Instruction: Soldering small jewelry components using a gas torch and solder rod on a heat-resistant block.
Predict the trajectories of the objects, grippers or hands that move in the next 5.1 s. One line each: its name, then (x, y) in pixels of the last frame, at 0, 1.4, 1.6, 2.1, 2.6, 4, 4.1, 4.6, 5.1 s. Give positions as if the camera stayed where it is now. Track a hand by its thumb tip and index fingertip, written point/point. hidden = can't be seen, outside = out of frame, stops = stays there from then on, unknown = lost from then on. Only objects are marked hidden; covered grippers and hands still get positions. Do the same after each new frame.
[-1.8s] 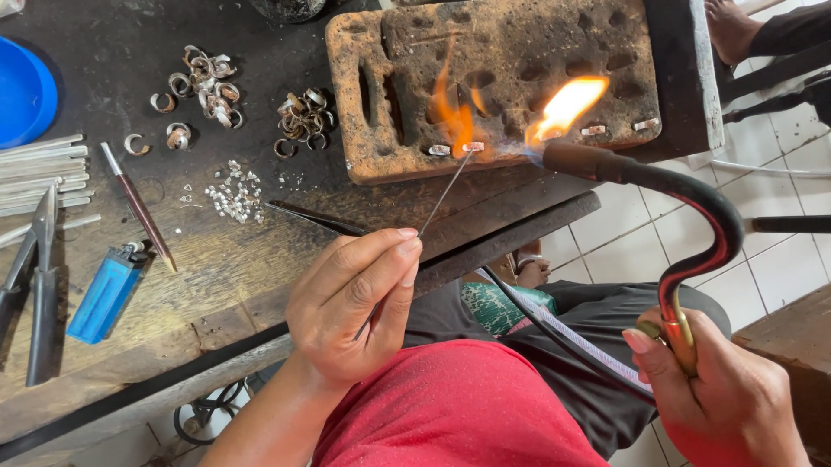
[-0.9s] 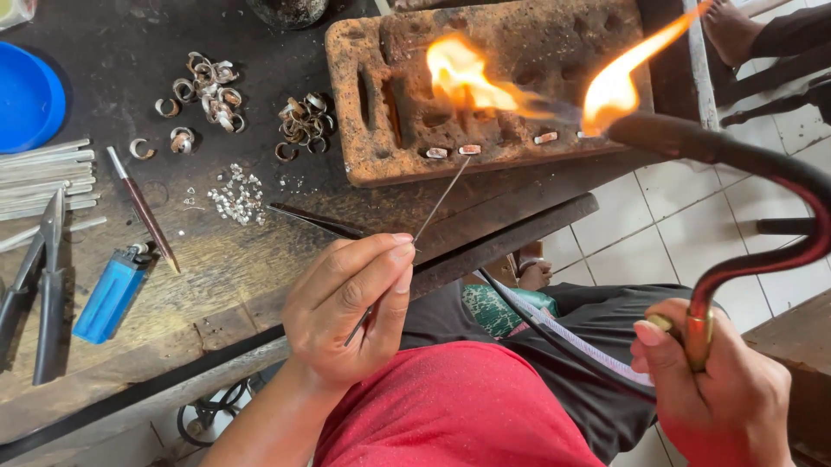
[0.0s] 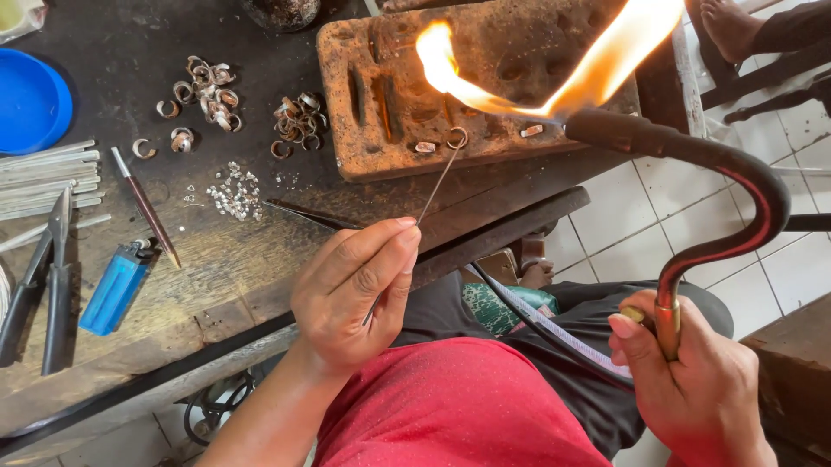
gas torch with curved neck: (771, 205) (775, 174) (751, 155) (718, 186) (685, 189) (690, 200) (682, 203) (698, 203) (691, 209)
thin metal soldering rod: (432, 196) (398, 177) (322, 193) (237, 173) (314, 218) (373, 208) stops
small silver ring: (456, 137) (433, 124) (357, 128) (274, 121) hidden hidden hidden hidden hidden
left hand: (411, 254)/(418, 238) (373, 232)/(375, 211) (304, 242)/(304, 224) (232, 196)/(232, 178) (301, 245)/(304, 228) (353, 261)/(356, 245) stops
right hand: (628, 319)/(632, 320) (628, 304)/(629, 307) (617, 298)/(617, 304) (608, 290)/(610, 301) (627, 318)/(638, 318) (638, 327)/(651, 320) (633, 329)/(649, 322) (636, 331)/(647, 317) (631, 335)/(642, 329)

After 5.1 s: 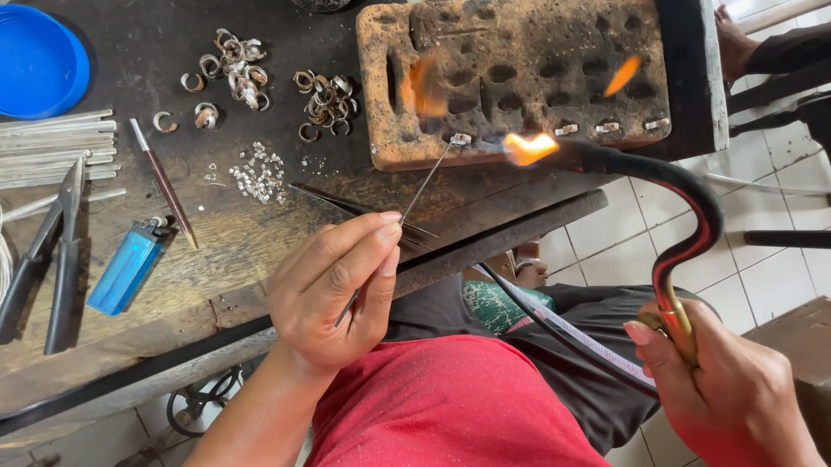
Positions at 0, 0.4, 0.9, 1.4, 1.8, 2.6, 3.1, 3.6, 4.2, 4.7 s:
gas torch with curved neck: (709, 215) (759, 204) (701, 215) (726, 214) (702, 221) (693, 219) (688, 220) (705, 222) (701, 219) (770, 204)
right hand: (644, 336)/(653, 330) (659, 326)/(663, 327) (643, 336)/(651, 323) (655, 333)/(659, 319) (642, 337)/(652, 333) (637, 336)/(647, 333) (637, 337)/(640, 329) (644, 337)/(649, 328) (645, 339)/(648, 330) (672, 328)/(670, 323)

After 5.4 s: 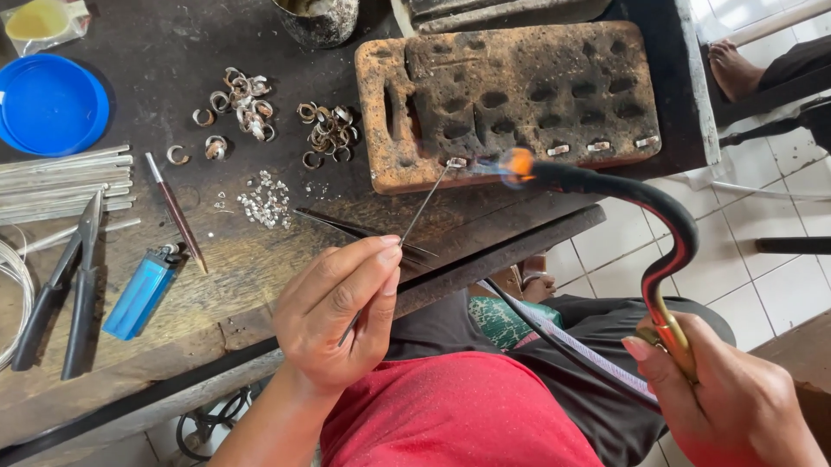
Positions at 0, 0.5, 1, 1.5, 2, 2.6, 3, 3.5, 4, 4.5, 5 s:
gas torch with curved neck: (684, 233) (734, 221) (707, 229) (703, 232) (692, 232) (690, 231) (696, 230) (696, 230) (728, 221) (692, 226) (701, 223)
right hand: (642, 354)/(661, 355) (660, 345)/(663, 338) (650, 353)/(658, 342) (644, 356)/(649, 344) (637, 354)/(647, 348) (634, 351)/(642, 346) (635, 350)/(643, 343) (636, 350)/(642, 347) (645, 342)/(648, 331) (632, 347)/(638, 340) (638, 347)/(646, 340)

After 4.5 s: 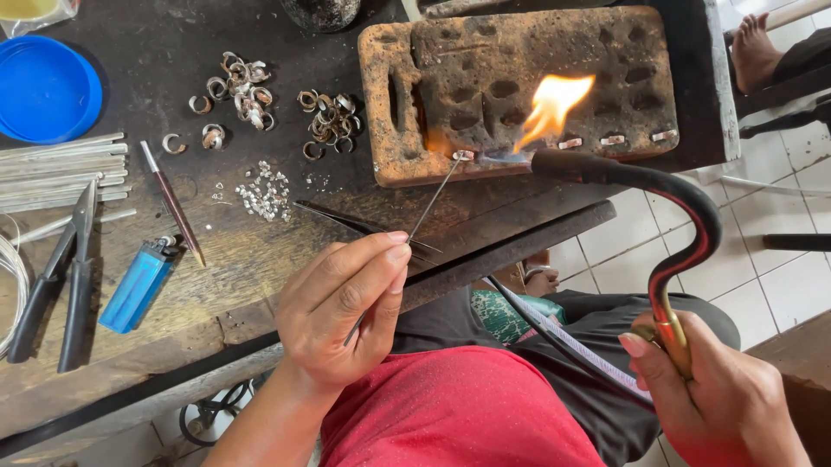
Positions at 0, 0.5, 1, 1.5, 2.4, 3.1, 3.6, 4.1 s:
gas torch with curved neck: (708, 224) (718, 221) (795, 205) (696, 226) (699, 227) (744, 217) (680, 231) (685, 233)
right hand: (640, 347)/(646, 339) (646, 347)/(654, 340) (668, 335)/(666, 343) (636, 349)/(642, 339) (637, 349)/(646, 344) (655, 338)/(655, 338) (629, 351)/(635, 332) (631, 352)/(636, 334)

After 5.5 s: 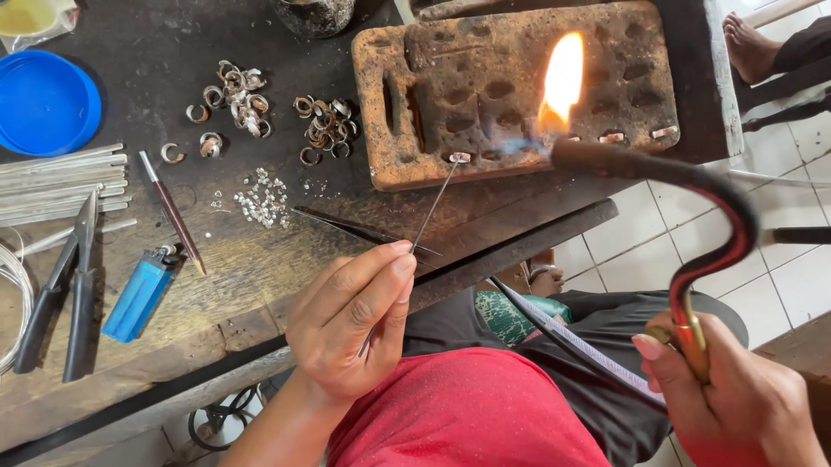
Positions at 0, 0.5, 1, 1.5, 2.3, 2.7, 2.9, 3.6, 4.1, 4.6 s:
gas torch with curved neck: (744, 221) (722, 222) (702, 225) (711, 223) (720, 225) (721, 226) (799, 200) (728, 220) outside (792, 148)
thin metal soldering rod: (428, 217) (429, 215) (428, 214) (428, 213) (427, 216) (428, 214) (428, 213) (428, 212) (423, 226) (434, 238)
left hand: (410, 277)/(410, 264) (408, 278)/(412, 264) (408, 278)/(412, 264) (409, 276)/(413, 261) (407, 276)/(411, 262) (407, 276)/(411, 262) (407, 274)/(411, 260) (407, 275)/(411, 260) (404, 282)/(408, 267) (418, 287)/(426, 272)
right hand: (654, 346)/(659, 338) (645, 347)/(654, 342) (637, 347)/(648, 345) (638, 346)/(648, 338) (640, 346)/(647, 339) (641, 346)/(647, 338) (666, 332)/(661, 343) (639, 340)/(643, 334) (671, 307)/(667, 313) (642, 306)/(642, 311)

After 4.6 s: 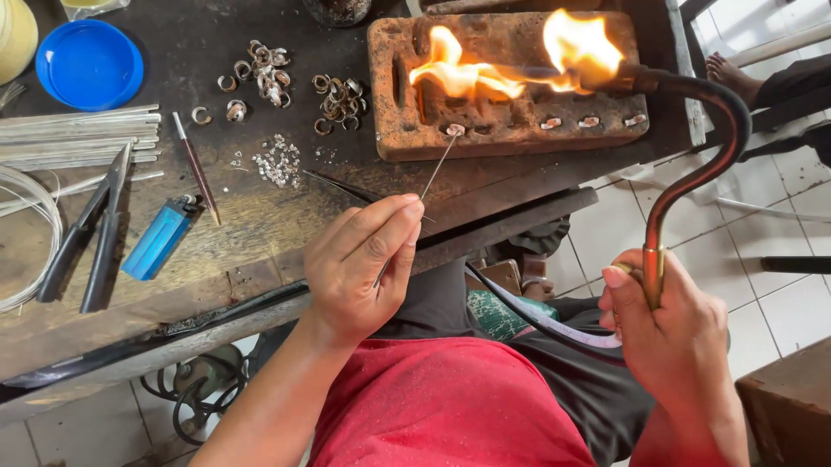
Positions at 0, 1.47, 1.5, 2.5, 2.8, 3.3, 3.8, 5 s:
gas torch with curved neck: (736, 127) (702, 131) (706, 129) (719, 124) (761, 135) (784, 144) (774, 142) (779, 182)
thin metal soldering rod: (430, 180) (422, 164) (419, 164) (282, 136) (280, 139) (472, 168) (511, 172) (506, 156)
small silver ring: (456, 130) (448, 116) (446, 115) (333, 96) (334, 95) hidden hidden hidden
left hand: (414, 225)/(422, 209) (409, 209)/(413, 193) (407, 208)/(411, 192) (273, 145)/(275, 131) (272, 148)/(270, 136) (430, 219)/(440, 203) (487, 216)/(492, 195) (481, 193)/(488, 176)
right hand: (615, 271)/(615, 279) (601, 272)/(601, 284) (602, 271)/(603, 283) (619, 264)/(621, 268) (659, 277)/(660, 286) (706, 294)/(709, 305) (715, 290)/(721, 307) (714, 305)/(720, 304)

